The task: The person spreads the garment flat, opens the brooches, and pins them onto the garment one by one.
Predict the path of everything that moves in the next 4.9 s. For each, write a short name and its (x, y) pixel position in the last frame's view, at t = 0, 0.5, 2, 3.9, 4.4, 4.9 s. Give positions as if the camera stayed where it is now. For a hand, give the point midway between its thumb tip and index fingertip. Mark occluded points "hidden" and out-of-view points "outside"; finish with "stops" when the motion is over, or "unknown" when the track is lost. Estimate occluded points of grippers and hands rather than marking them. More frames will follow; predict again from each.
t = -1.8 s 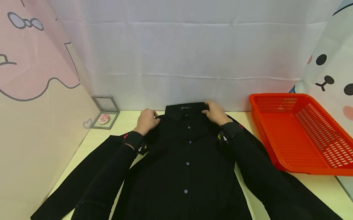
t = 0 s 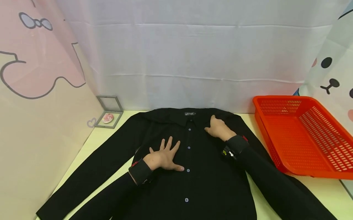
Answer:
black button-up shirt: (186, 165) (191, 167) (192, 167) (194, 168) (194, 169) (192, 170)
left hand: (182, 155) (168, 141) (153, 118) (98, 177) (151, 163) (157, 142)
right hand: (207, 122) (204, 140) (204, 140) (179, 185) (211, 154) (204, 159)

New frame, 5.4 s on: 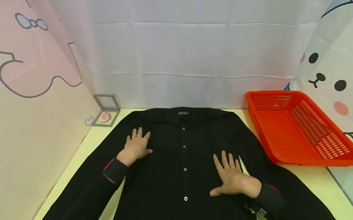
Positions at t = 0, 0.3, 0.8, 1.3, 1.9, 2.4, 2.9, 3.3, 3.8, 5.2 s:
black button-up shirt: (184, 165) (183, 166) (177, 167) (176, 167) (176, 167) (176, 167) (168, 169) (165, 169) (165, 169) (170, 171)
left hand: (156, 144) (173, 166) (164, 171) (164, 172) (164, 172) (164, 172) (155, 174) (151, 173) (151, 173) (160, 176)
right hand: (211, 172) (211, 153) (225, 123) (233, 117) (235, 109) (236, 119) (231, 123) (235, 125) (234, 124) (237, 156)

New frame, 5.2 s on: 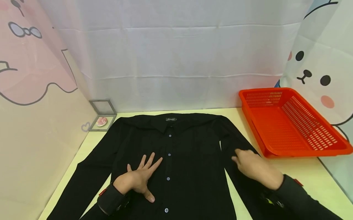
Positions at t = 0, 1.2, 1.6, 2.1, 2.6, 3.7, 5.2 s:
left hand: (159, 177) (152, 177) (152, 177) (154, 177) (155, 178) (169, 172) (168, 162)
right hand: (233, 153) (218, 140) (208, 142) (214, 138) (211, 134) (201, 120) (185, 111)

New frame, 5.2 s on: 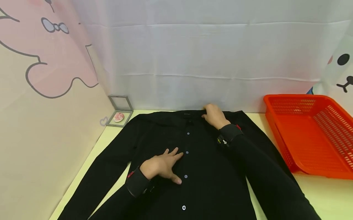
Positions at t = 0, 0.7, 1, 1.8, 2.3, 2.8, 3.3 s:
left hand: (182, 165) (178, 117) (178, 112) (176, 122) (174, 111) (172, 123) unknown
right hand: (202, 113) (206, 105) (209, 103) (207, 115) (207, 112) (205, 122) (209, 132)

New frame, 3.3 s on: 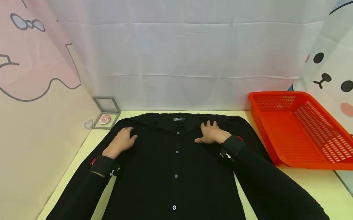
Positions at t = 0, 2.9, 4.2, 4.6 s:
black button-up shirt: (176, 169) (178, 167) (179, 163) (179, 163)
right hand: (198, 131) (200, 139) (199, 112) (198, 116)

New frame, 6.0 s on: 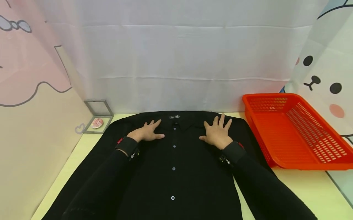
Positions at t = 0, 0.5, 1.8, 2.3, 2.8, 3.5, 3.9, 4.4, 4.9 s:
black button-up shirt: (174, 165) (173, 165) (174, 169) stops
left hand: (161, 128) (141, 133) (152, 180) unknown

